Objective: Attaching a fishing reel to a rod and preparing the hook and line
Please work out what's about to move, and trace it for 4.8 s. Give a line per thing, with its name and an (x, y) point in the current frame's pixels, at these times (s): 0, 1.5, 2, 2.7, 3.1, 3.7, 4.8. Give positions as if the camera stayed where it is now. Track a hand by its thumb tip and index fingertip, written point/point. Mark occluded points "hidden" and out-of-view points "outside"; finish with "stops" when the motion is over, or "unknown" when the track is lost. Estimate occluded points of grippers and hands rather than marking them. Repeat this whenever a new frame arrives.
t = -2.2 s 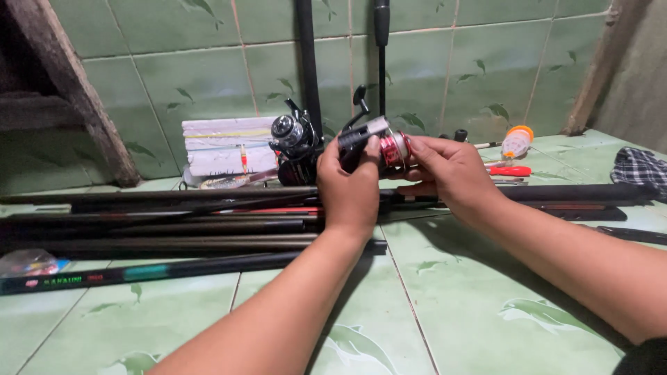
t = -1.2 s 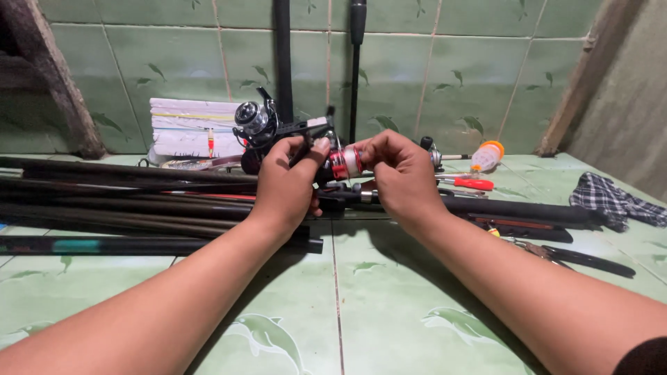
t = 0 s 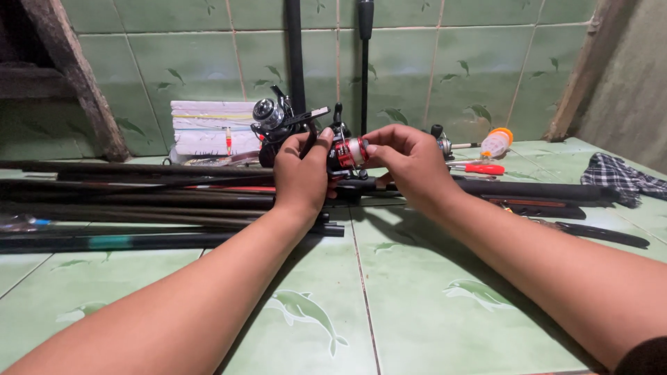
black spinning reel body: (321, 150) (296, 139) (297, 138) (297, 136) (305, 135) (320, 148) (328, 155)
red reel spool: (351, 153) (328, 145) (328, 144) (328, 140) (333, 139) (350, 154) (358, 162)
small black drag knob: (367, 150) (344, 141) (343, 141) (343, 137) (348, 136) (366, 152) (375, 160)
left hand: (326, 130)/(323, 140) (297, 124)/(292, 130) (302, 121)/(294, 126) (301, 117)/(289, 120) (306, 117)/(295, 121) (323, 129)/(315, 136) (335, 135)/(325, 139)
right hand: (369, 148)/(364, 140) (336, 205)/(337, 202) (288, 239)/(315, 198) (288, 235)/(305, 204) (353, 161)/(350, 155) (369, 153)/(366, 148) (379, 166)/(372, 144)

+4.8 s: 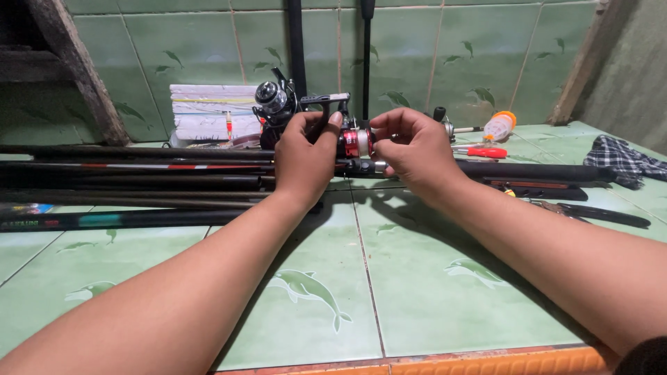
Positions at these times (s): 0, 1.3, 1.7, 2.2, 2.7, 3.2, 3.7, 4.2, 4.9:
black spinning reel body: (326, 135) (326, 135) (327, 136) (326, 137) (327, 138) (324, 137) (325, 138) (326, 137) (311, 126)
red reel spool: (357, 143) (356, 140) (356, 142) (356, 142) (357, 143) (355, 144) (358, 145) (357, 145) (345, 128)
small black drag knob: (374, 141) (373, 139) (373, 140) (372, 140) (372, 141) (372, 141) (373, 143) (374, 143) (365, 123)
left hand: (334, 114)/(324, 119) (328, 115)/(321, 125) (332, 118)/(322, 125) (335, 114)/(322, 121) (332, 118)/(322, 125) (329, 116)/(323, 126) (333, 118)/(325, 128) (333, 117)/(324, 127) (316, 102)/(312, 115)
right hand: (379, 147)/(372, 124) (375, 138)/(372, 134) (378, 145)/(371, 132) (377, 139)/(374, 134) (373, 147)/(375, 139) (377, 148)/(373, 130) (381, 149)/(374, 140) (378, 144)/(375, 130) (379, 122)/(372, 108)

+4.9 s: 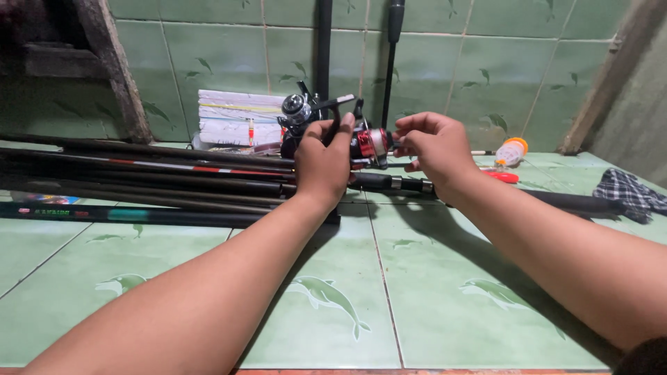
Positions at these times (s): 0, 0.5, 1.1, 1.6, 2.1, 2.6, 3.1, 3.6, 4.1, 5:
black spinning reel body: (340, 139) (275, 117) (273, 118) (275, 116) (277, 117) (287, 119) (294, 119) (304, 121) stops
red reel spool: (372, 143) (288, 97) (287, 98) (287, 97) (290, 97) (299, 100) (306, 100) (319, 103) stops
silver and black spinning reel: (299, 110) (314, 108) (308, 103) (316, 91) (330, 68) (411, 89) (401, 121) (392, 136) (385, 147) (385, 147)
small black drag knob: (391, 140) (295, 82) (294, 84) (294, 85) (297, 84) (306, 88) (314, 88) (328, 93) (331, 96) (334, 96)
left hand: (347, 116)/(341, 128) (246, 94)/(261, 111) (248, 99)/(261, 115) (245, 99)/(260, 113) (247, 97)/(270, 110) (260, 99)/(275, 115) (268, 98)/(283, 115) (280, 99)/(295, 116) (291, 92)/(299, 115) (286, 95)/(298, 117)
right hand: (405, 139)/(399, 125) (307, 135)/(317, 99) (287, 133)/(313, 93) (300, 114)/(328, 73) (312, 98)/(344, 43) (391, 80)/(429, 79) (378, 128)/(418, 113) (399, 150)/(429, 112) (391, 110)/(399, 95) (368, 110)/(375, 119)

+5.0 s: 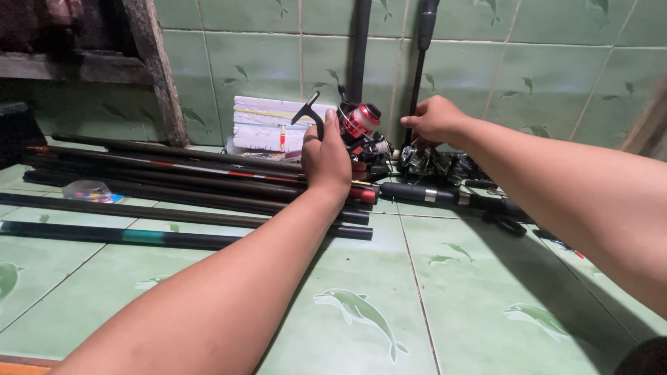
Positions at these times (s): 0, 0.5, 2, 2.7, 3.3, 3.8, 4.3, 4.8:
black spinning reel body: (344, 133) (345, 135) (354, 136) (394, 158) (391, 161) (389, 162) (389, 161) (394, 168)
red reel spool: (363, 119) (364, 121) (374, 121) (424, 165) (423, 170) (421, 171) (421, 169) (424, 176)
small black drag knob: (374, 110) (374, 112) (386, 114) (442, 164) (441, 170) (441, 170) (441, 168) (443, 176)
left hand: (327, 110)/(336, 131) (328, 112)/(339, 134) (340, 109)/(345, 131) (404, 136)/(389, 144) (402, 141)/(390, 151) (398, 142)/(387, 152) (394, 141)/(383, 150) (405, 145)/(389, 151)
right hand: (403, 124)/(411, 134) (401, 122)/(410, 115) (434, 92)/(441, 88) (446, 157)/(440, 149) (445, 172)/(440, 169) (448, 174)/(440, 160) (448, 170)/(441, 165) (448, 178)/(444, 170)

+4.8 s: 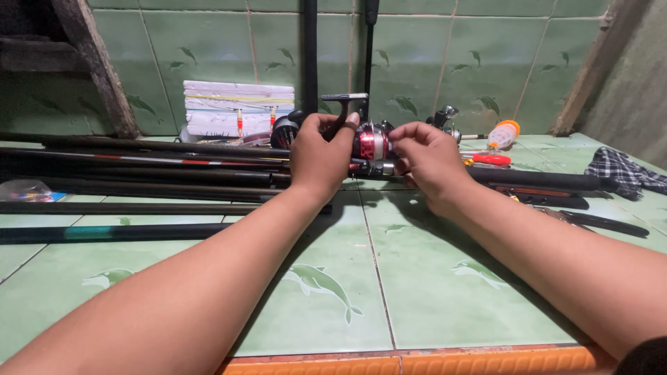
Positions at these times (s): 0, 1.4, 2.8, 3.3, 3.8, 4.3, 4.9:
right hand: (394, 145)/(391, 137) (393, 151)/(389, 147) (392, 145)/(387, 145) (391, 157)/(383, 143) (390, 149)/(384, 146) (388, 153)/(382, 154) (384, 148)/(380, 139)

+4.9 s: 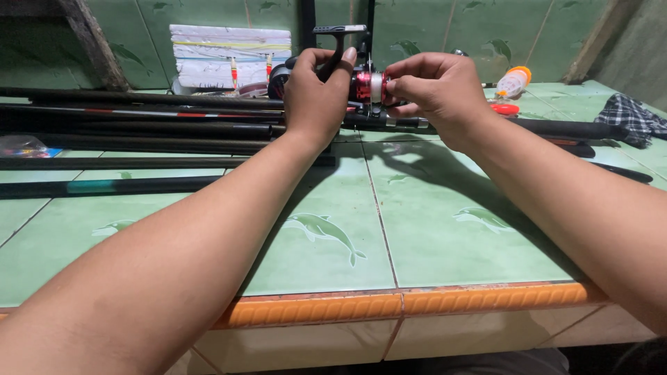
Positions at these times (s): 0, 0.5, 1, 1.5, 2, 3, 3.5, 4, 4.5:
black spinning reel body: (340, 80) (328, 74) (330, 73) (337, 76) (328, 65) (383, 53) (377, 85) (364, 118) (361, 120)
red reel spool: (371, 86) (360, 78) (362, 77) (376, 78) (396, 95) (404, 142) stops
small black drag knob: (391, 87) (430, 122) (432, 132) (436, 141) (436, 141) (436, 141) (436, 141) hidden hidden
left hand: (349, 56)/(337, 63) (336, 48)/(328, 61) (339, 47)/(330, 59) (348, 50)/(343, 64) (315, 38)/(323, 55) (380, 34)/(389, 63) (330, 28)/(334, 65) (358, 61)/(350, 71) (358, 67)/(352, 97)
right hand: (391, 86)/(387, 76) (433, 126)/(421, 121) (429, 111)/(424, 109) (385, 88)/(383, 64) (408, 97)/(394, 78) (397, 64)/(398, 48) (388, 100)/(396, 91) (373, 128)/(379, 126) (368, 134)/(368, 126)

